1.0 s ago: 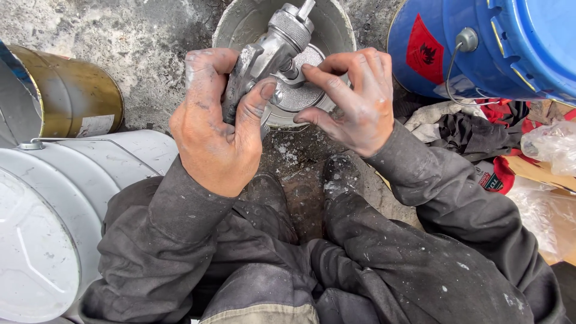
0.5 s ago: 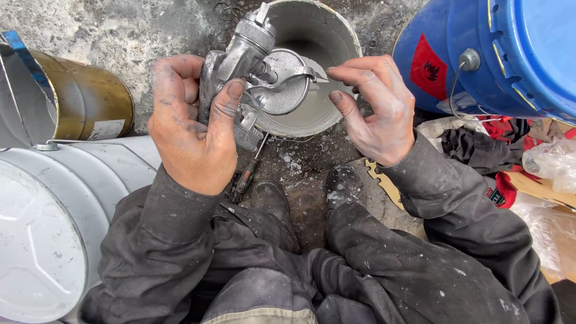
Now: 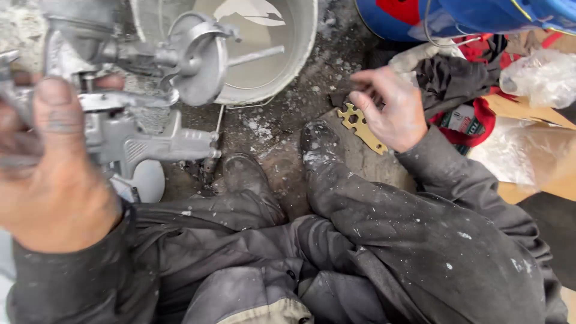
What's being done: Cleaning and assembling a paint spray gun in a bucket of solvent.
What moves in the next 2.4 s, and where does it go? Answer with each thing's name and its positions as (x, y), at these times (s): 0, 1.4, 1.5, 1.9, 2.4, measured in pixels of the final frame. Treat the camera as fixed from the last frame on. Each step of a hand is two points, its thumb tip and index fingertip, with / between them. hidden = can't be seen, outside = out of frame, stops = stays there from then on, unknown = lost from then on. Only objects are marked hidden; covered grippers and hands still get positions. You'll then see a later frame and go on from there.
silver paint spray gun: (112, 90) (209, 89) (205, 87) (199, 83) (197, 85)
flat brass multi-size wrench: (367, 131) (318, 122) (299, 121) (283, 122) (283, 123)
left hand: (58, 84)/(47, 74) (208, 127)/(185, 79) (209, 127)/(185, 79) (203, 123)/(178, 76) (205, 131)/(179, 74)
right hand: (355, 93)/(354, 79) (324, 137)/(327, 121) (304, 133)/(306, 119) (292, 137)/(293, 123) (293, 136)/(291, 121)

